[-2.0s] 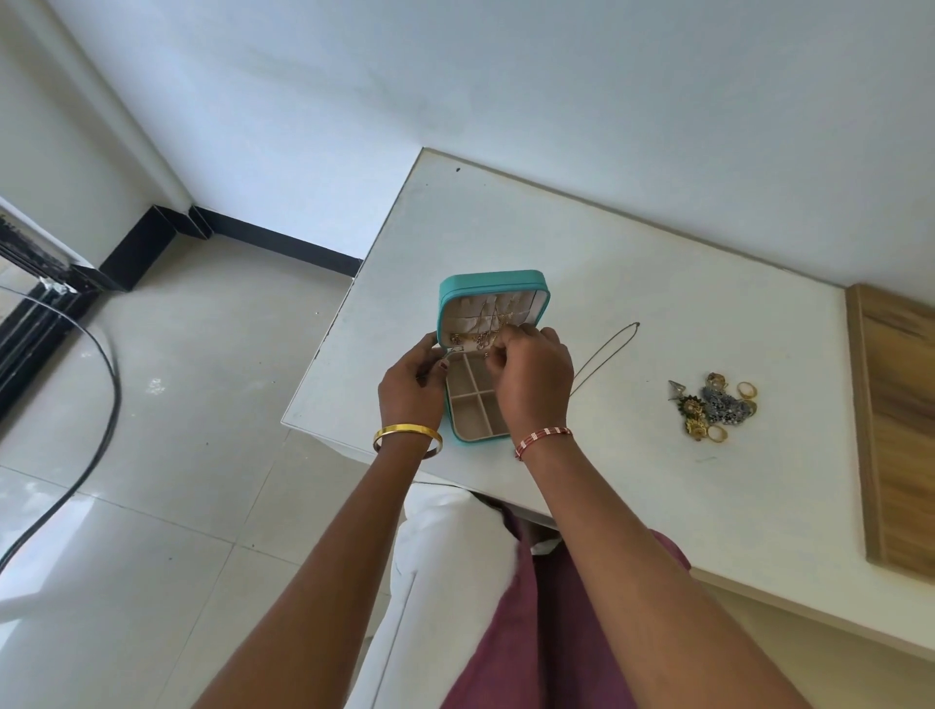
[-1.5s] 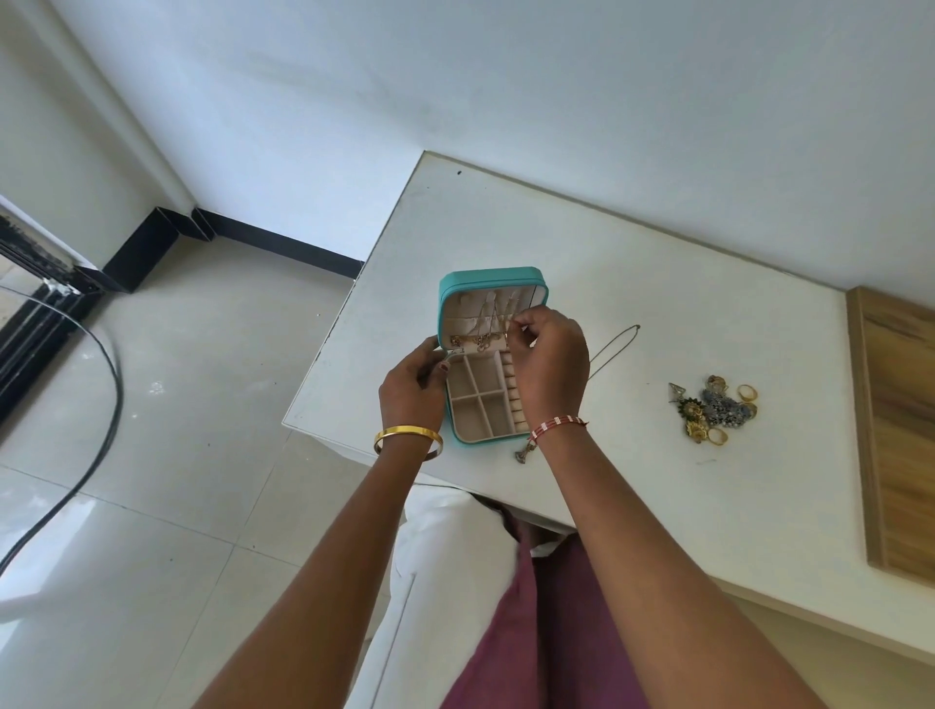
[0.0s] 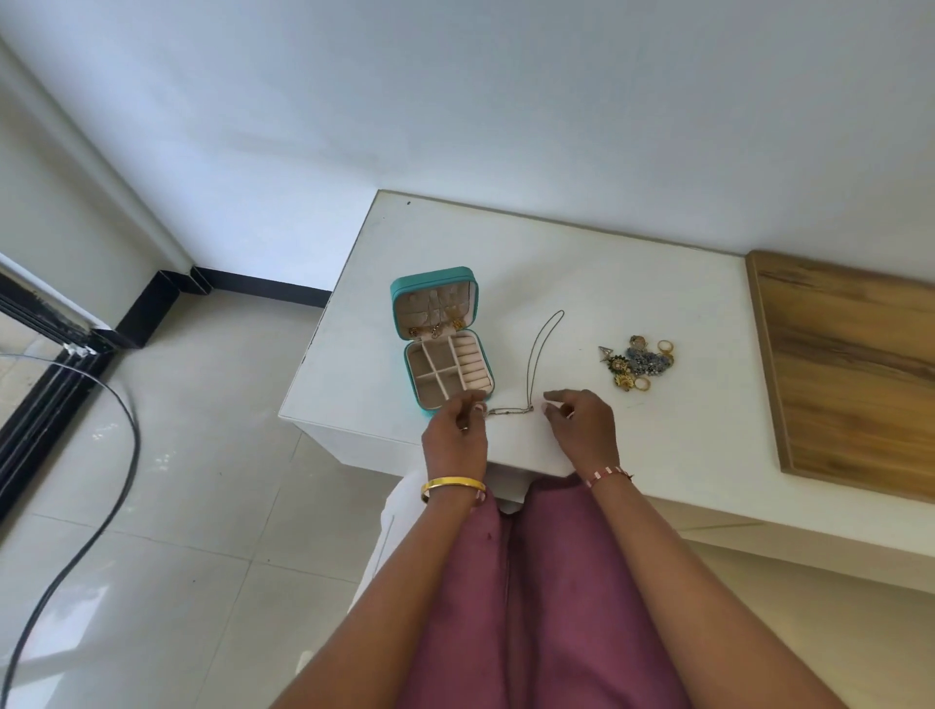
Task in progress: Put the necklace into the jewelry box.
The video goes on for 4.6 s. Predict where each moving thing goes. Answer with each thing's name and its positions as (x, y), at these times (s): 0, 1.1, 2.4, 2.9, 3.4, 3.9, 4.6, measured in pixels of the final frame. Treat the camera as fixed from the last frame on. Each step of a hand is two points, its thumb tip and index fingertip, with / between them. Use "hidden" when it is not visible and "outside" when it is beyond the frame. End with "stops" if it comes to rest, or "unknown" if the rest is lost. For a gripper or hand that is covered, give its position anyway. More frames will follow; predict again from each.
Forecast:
thin chain necklace with pendant: (533, 376) (539, 386) (595, 378) (571, 394) (554, 426) (600, 452) (518, 435)
left hand: (475, 409)/(485, 395) (493, 415)/(503, 401) (584, 405)/(593, 402) (502, 346)/(490, 412) (643, 386)/(670, 450) (587, 390)/(573, 467) (598, 395)/(599, 459)
right hand: (546, 405)/(545, 393) (554, 388)/(545, 393) (661, 365)/(665, 388) (684, 390)/(689, 391) (613, 427)/(591, 408) (642, 417)/(657, 480) (595, 408)/(556, 447)

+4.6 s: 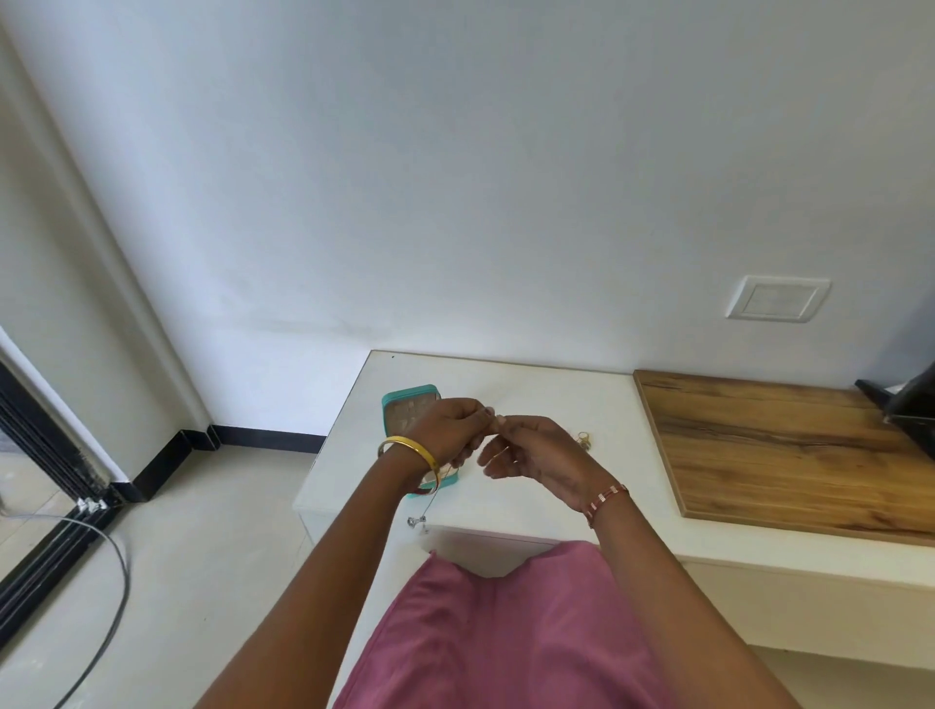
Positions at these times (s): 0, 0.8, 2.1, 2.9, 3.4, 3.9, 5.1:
thin chain necklace with pendant: (465, 466) (477, 460) (491, 420) (478, 435) (477, 455) (510, 456) (485, 434)
left hand: (490, 407)/(492, 435) (453, 407)/(457, 436) (486, 421)/(496, 432) (467, 405)/(483, 417) (465, 409)/(480, 408) (455, 416)/(458, 414) (458, 409)/(465, 413)
right hand: (493, 418)/(474, 440) (515, 394)/(507, 417) (508, 347)/(496, 333) (478, 440)/(472, 420) (481, 427)/(481, 439) (498, 410)/(488, 421) (510, 391)/(511, 411)

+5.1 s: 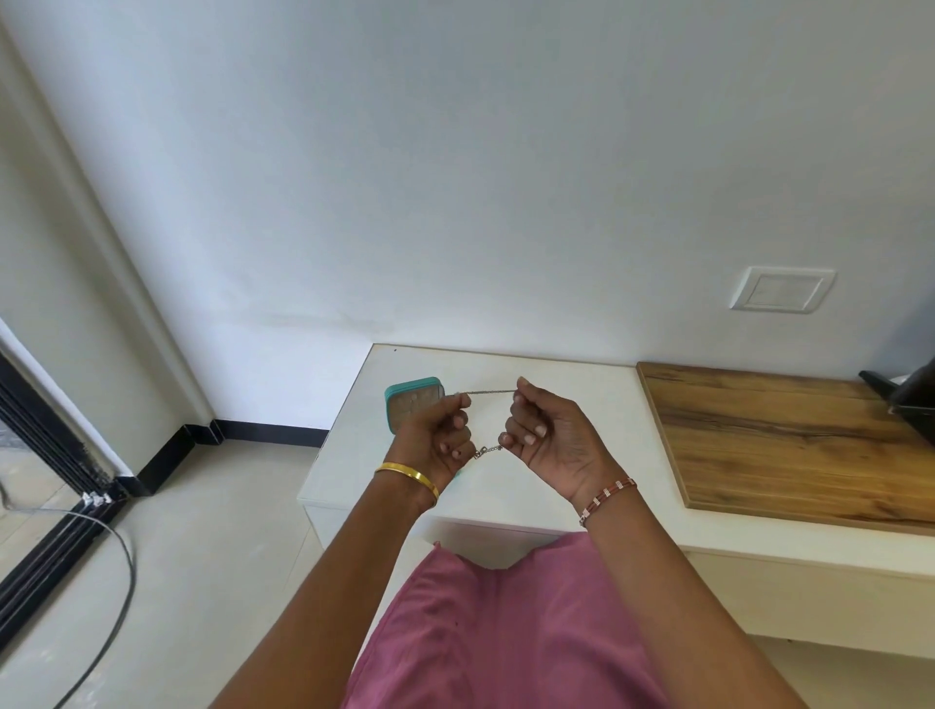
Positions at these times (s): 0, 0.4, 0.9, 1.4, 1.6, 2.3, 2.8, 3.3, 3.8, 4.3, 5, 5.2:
teal jewelry box: (419, 427) (419, 427) (419, 427) (419, 427) (419, 427) (430, 432) (438, 432) (442, 431) (446, 432) (447, 434) (442, 433) (439, 431)
thin chain necklace with pendant: (489, 424) (468, 430) (396, 417) (369, 347) (374, 327) (401, 315) (396, 328) (395, 327) (393, 325) (392, 324) (399, 335) (402, 340)
left hand: (462, 400)/(470, 403) (454, 422)/(467, 425) (414, 432)/(422, 431) (394, 436)/(402, 431) (379, 427)/(384, 419) (393, 404)/(397, 396) (402, 405)/(405, 399) (401, 407)/(403, 400) (404, 413)/(406, 402) stops
right hand: (514, 381)/(516, 401) (503, 397)/(497, 402) (450, 416)/(443, 419) (438, 400)/(431, 401) (437, 389)/(431, 392) (421, 388)/(419, 391) (407, 387)/(406, 391) (411, 391)/(411, 389) (415, 395)/(415, 397) (424, 393)/(424, 395) (436, 410)/(438, 405) (449, 419)/(450, 417)

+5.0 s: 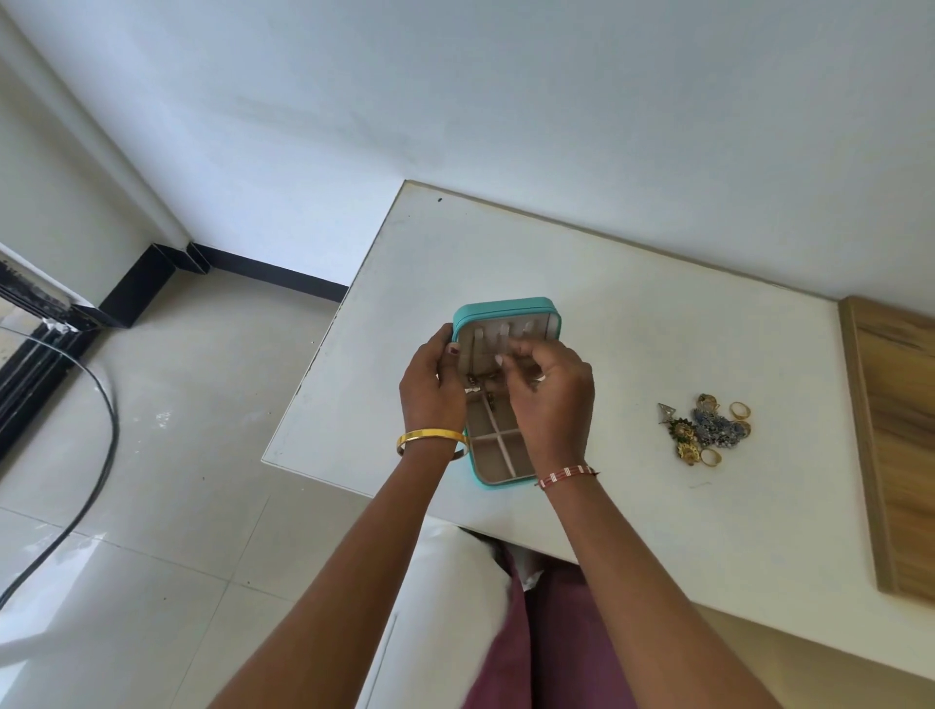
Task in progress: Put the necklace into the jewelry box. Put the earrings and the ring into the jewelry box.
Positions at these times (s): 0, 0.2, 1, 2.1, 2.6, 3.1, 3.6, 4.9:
teal jewelry box: (505, 390) (501, 385) (507, 389) (516, 402) (558, 399) (567, 400) stops
thin chain necklace with pendant: (488, 364) (492, 365) (485, 374) (541, 367) stops
gold earring with dark beads: (687, 452) (687, 452) (687, 452) (687, 452) (687, 452) (687, 452) (687, 452) (668, 504)
left hand: (445, 351)/(449, 326) (444, 354)/(445, 327) (458, 382)/(454, 367) (463, 426)/(459, 403) (499, 439)/(508, 413) (518, 467)/(541, 449) (635, 511)/(662, 500) (663, 502)/(671, 478)
right hand: (503, 358)/(508, 348) (524, 379)/(525, 373) (488, 393)/(497, 392) (573, 433)/(572, 423) (600, 449)/(601, 443) (632, 472)/(626, 463) (712, 497)/(702, 492) (684, 492)/(671, 483)

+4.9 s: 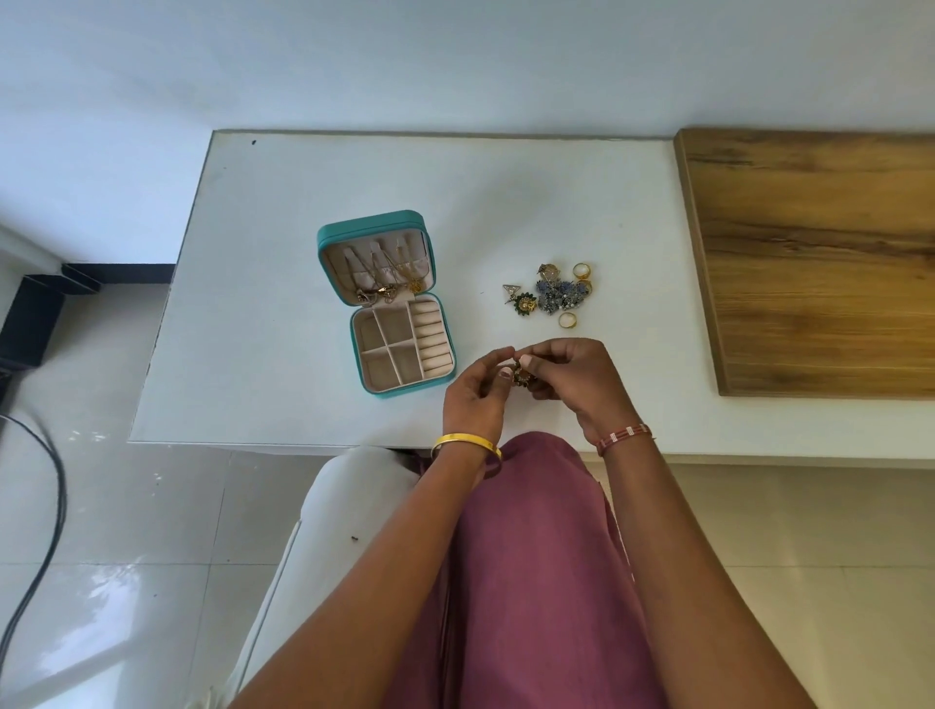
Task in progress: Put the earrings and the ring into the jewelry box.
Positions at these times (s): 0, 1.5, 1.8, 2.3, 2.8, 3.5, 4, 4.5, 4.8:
gold earring with dark beads: (519, 374) (504, 377) (503, 375) (501, 374) (431, 376) (360, 376) (362, 376) (372, 375) (379, 363)
gold earring with dark beads: (524, 303) (521, 306) (505, 319) (515, 329) (466, 352) (388, 364) (381, 370) (383, 377) (384, 381)
left hand: (508, 373)/(514, 350) (494, 374)/(500, 359) (495, 374)/(500, 358) (496, 379)/(499, 359) (426, 378)/(424, 353) (355, 380)/(350, 359) (352, 382)/(351, 362) (362, 379)/(354, 366) (351, 378)/(356, 367)
right hand: (523, 359)/(516, 354) (539, 314)/(537, 297) (533, 317)/(517, 288) (511, 327)/(510, 321) (476, 351)/(470, 348) (394, 358)/(392, 354) (375, 360)/(378, 360) (385, 370)/(378, 361) (385, 353)/(385, 349)

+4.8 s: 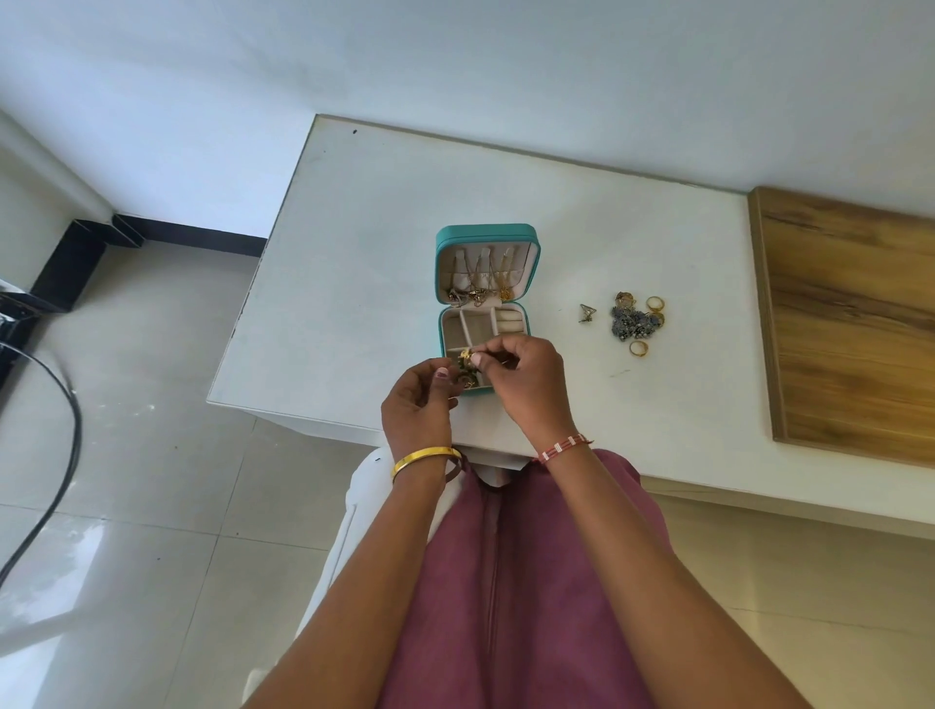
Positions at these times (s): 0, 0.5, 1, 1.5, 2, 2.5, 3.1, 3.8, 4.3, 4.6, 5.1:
gold hoop earring: (638, 346) (638, 346) (638, 346) (637, 356) (575, 383) (601, 343) (599, 337) (574, 378) (508, 397) (511, 392) (495, 381)
gold hoop earring: (654, 303) (654, 303) (654, 303) (654, 303) (654, 303) (654, 303) (647, 325) (627, 359) (537, 390) (521, 395) (512, 374)
left hand: (438, 372)/(446, 363) (426, 382)/(436, 363) (504, 377)/(515, 366) (579, 379)/(605, 370) (565, 382)/(579, 362) (592, 348)/(592, 348) (599, 339)/(599, 342) (566, 376)/(575, 375) (507, 395)/(512, 388) (508, 392)/(513, 385) (495, 379)/(499, 375)
right hand: (476, 354)/(475, 350) (469, 360)/(467, 353) (589, 369)/(582, 362) (641, 362)/(638, 358) (580, 383)/(579, 384) (672, 320)/(660, 313) (644, 324)/(648, 329) (631, 361)/(625, 356) (545, 390)/(540, 387) (529, 394)/(522, 388) (523, 372)/(518, 363)

